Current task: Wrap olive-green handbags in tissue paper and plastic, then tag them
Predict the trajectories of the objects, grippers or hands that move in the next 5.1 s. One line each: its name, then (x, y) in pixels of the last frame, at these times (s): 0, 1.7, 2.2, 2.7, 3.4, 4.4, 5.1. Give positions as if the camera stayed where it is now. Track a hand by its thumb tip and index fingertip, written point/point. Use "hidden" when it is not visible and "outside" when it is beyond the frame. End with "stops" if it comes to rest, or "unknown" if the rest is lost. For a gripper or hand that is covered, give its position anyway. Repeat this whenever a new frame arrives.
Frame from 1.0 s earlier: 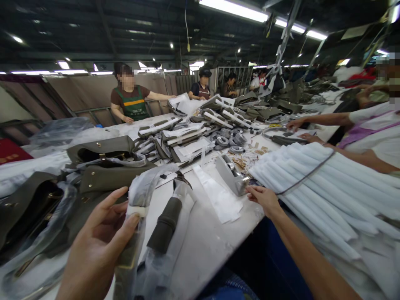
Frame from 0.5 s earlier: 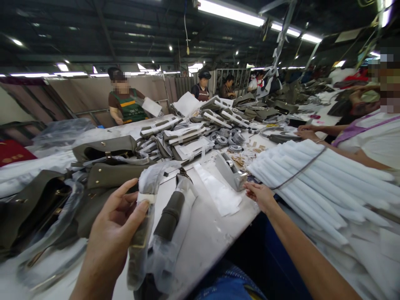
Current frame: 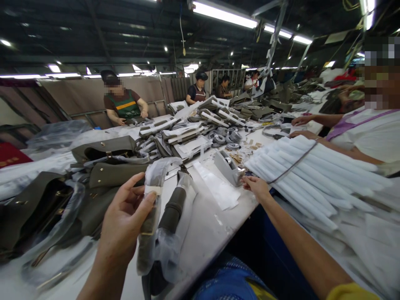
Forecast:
wrapped olive handbag with buckled strap: (168, 221) (168, 200) (170, 197) (167, 211) (167, 226) hidden (170, 230)
piece of clear tape: (240, 178) (172, 188) (172, 187) (164, 189) hidden hidden hidden
left hand: (157, 190)/(143, 175) (162, 195)/(149, 180) unknown
right hand: (241, 177)/(242, 181) (174, 193)/(165, 196) (163, 195)/(163, 195) (162, 195)/(159, 187) (184, 197)/(180, 192) unknown

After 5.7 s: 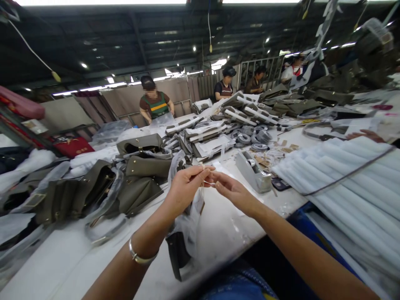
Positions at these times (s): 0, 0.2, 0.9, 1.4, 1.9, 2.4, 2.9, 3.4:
wrapped olive handbag with buckled strap: (184, 227) (184, 227) (184, 227) (184, 227) (184, 227) (177, 221) (174, 219) (172, 220)
brown paper hang tag with string: (207, 180) (210, 199) (210, 195) (220, 214) (225, 219) (203, 232) (189, 228) (179, 211)
left hand: (211, 170)/(217, 173) (207, 169)/(213, 169) (207, 170)/(211, 168) (199, 172)/(204, 171) (165, 178)/(169, 177) (179, 214)/(182, 213) (146, 218)/(148, 229) (160, 219)/(163, 207)
right hand: (215, 184)/(205, 173) (208, 206)/(202, 192) (205, 198)/(202, 186) (210, 186)/(207, 191) (205, 194)/(205, 199) (179, 213)/(179, 219) (182, 221)/(179, 208) (179, 212)/(173, 213)

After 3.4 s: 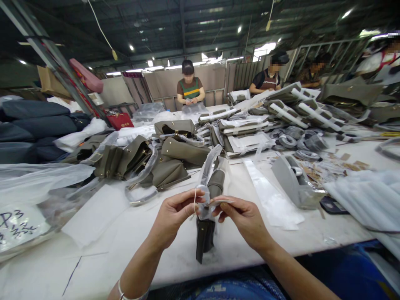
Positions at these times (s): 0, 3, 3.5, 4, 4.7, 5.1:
wrapped olive handbag with buckled strap: (209, 208) (237, 117) stops
olive handbag with gold clasp: (175, 128) (180, 127) (177, 126) (201, 112) (208, 216) (207, 222)
left hand: (201, 205)/(201, 194) (181, 115)/(178, 115) (178, 108)/(177, 110) (188, 82)/(190, 90) (204, 198)/(205, 188) (197, 254)/(196, 221)

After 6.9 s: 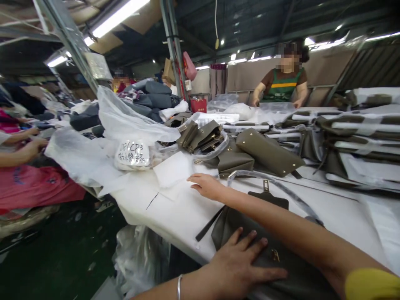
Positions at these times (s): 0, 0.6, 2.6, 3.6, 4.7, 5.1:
olive handbag with gold clasp: (275, 246) (256, 227) (262, 239) (267, 240) stops
white tissue paper sheet: (175, 169) (173, 168) (264, 241) (266, 243) (280, 245) (281, 242)
left hand: (263, 280)/(287, 273) (261, 280)/(278, 269) unknown
right hand: (192, 186)/(187, 182) (175, 174)/(177, 171) (290, 270)/(273, 259) (282, 271)/(263, 236) (292, 276)/(279, 258) (293, 273)/(275, 250)

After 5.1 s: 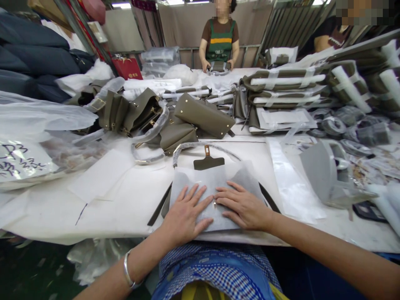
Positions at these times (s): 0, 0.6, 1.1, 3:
left hand: (211, 219)/(213, 196) (203, 210)/(206, 192) (203, 185)/(199, 176) unknown
right hand: (224, 213)/(212, 203) (228, 203)/(218, 185) (224, 184)/(223, 176) (219, 183)/(222, 178)

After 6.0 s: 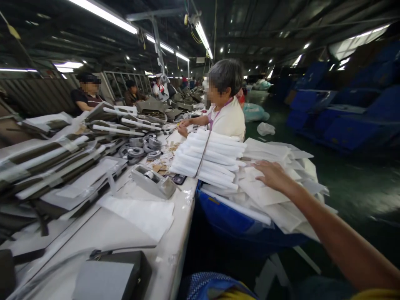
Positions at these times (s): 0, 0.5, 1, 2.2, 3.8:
flat white foam pad: (262, 185) (272, 181) (60, 296) outside outside
right hand: (257, 176)/(250, 165) (261, 172)/(254, 160) outside/(47, 281) outside (242, 183)/(235, 178)

